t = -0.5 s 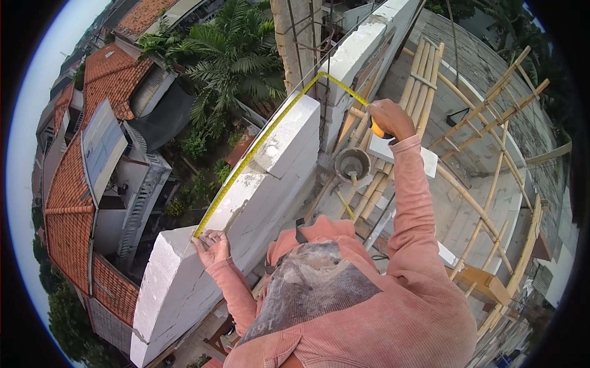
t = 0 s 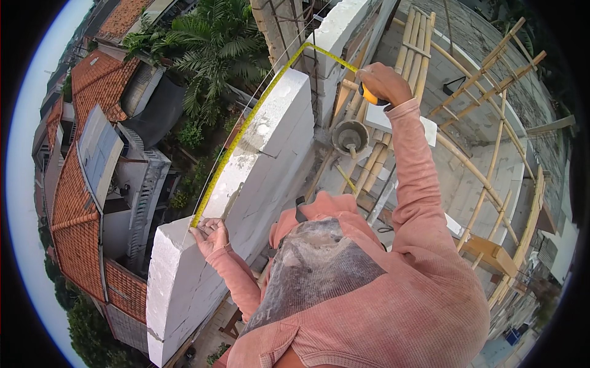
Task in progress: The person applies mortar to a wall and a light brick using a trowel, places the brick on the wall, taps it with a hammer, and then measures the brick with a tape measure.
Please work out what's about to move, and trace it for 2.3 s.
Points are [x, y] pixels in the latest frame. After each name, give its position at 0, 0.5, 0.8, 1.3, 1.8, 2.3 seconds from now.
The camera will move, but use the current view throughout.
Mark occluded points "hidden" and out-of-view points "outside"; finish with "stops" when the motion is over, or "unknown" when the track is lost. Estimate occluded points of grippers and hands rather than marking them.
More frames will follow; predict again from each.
yellow tape measure: [371, 94] [367, 99] [366, 102] [363, 106] stops

